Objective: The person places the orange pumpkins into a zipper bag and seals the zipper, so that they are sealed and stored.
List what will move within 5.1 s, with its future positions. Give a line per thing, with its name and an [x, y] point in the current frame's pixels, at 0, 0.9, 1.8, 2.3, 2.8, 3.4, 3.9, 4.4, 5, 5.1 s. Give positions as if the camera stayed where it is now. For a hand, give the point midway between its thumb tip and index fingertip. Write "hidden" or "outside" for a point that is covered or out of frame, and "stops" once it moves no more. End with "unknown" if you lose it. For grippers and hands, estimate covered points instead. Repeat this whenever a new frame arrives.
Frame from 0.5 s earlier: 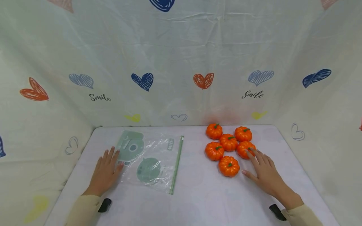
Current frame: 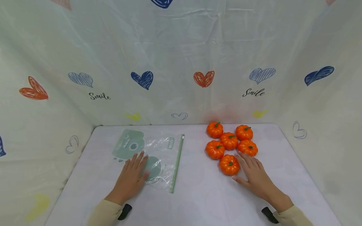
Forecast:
small orange pumpkin: [230, 165] [230, 165] [230, 165] [230, 165] [229, 165] [227, 168] [217, 172] [201, 171] [186, 166] [184, 165]
left hand: [146, 166] [176, 185] [170, 180] [168, 179] [165, 174] stops
right hand: [234, 169] [228, 170] [228, 170] [228, 169] [227, 168] [226, 171] [215, 176] [199, 175] [183, 169] [181, 168]

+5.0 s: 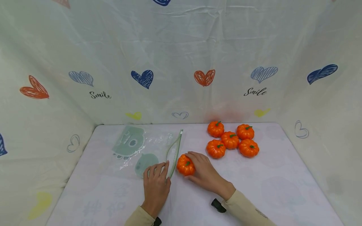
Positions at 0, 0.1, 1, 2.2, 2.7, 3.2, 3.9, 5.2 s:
small orange pumpkin: [186, 165] [184, 164] [173, 164] [169, 166] [166, 166] [161, 166] stops
right hand: [184, 168] [181, 168] [169, 166] [170, 166] [169, 165] [174, 163] [204, 156] [211, 154]

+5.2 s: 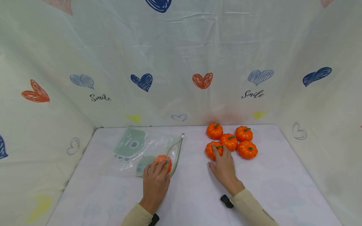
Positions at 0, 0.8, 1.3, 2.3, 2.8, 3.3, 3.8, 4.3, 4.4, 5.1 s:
small orange pumpkin: [214, 151] [207, 153] [194, 157] [177, 165] [171, 165] [172, 165] [167, 165] [161, 166] stops
right hand: [210, 155] [204, 155] [194, 160] [174, 167] [169, 165] [174, 167] [171, 167] [173, 168] [177, 167] [214, 157]

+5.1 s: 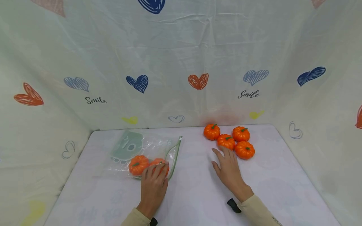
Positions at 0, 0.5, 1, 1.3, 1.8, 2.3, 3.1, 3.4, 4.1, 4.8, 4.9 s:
small orange pumpkin: [244, 150] [244, 150] [244, 150] [244, 149] [244, 149] [244, 149] [243, 159] [233, 162] [206, 167] [185, 165] [182, 165]
right hand: [212, 158] [235, 155] [242, 156] [240, 155] [240, 154] [242, 153] [240, 164] [231, 167] [203, 172] [181, 171] [178, 171]

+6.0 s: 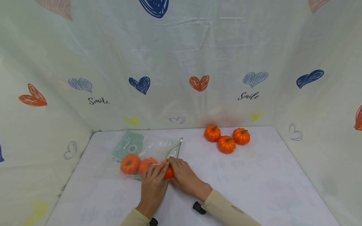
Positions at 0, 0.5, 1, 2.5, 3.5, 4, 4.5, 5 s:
small orange pumpkin: [167, 169] [168, 168] [162, 169] [156, 167] stops
small orange pumpkin: [226, 144] [226, 144] [226, 144] [226, 144] [225, 144] [224, 146] [205, 155] [186, 157]
right hand: [166, 170] [171, 170] [168, 170] [220, 148] [222, 146] [221, 149] [202, 159] [182, 162]

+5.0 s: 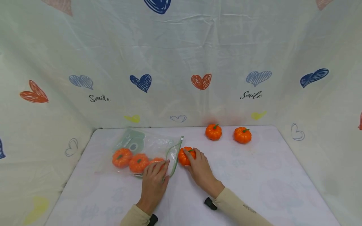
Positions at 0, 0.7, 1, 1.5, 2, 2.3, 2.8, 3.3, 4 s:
small orange pumpkin: [187, 156] [176, 156] [172, 155] [173, 155] [171, 153] [168, 151] stops
right hand: [183, 161] [173, 157] [172, 156] [175, 158] [174, 156] [173, 156] [187, 151] [218, 143] [237, 138]

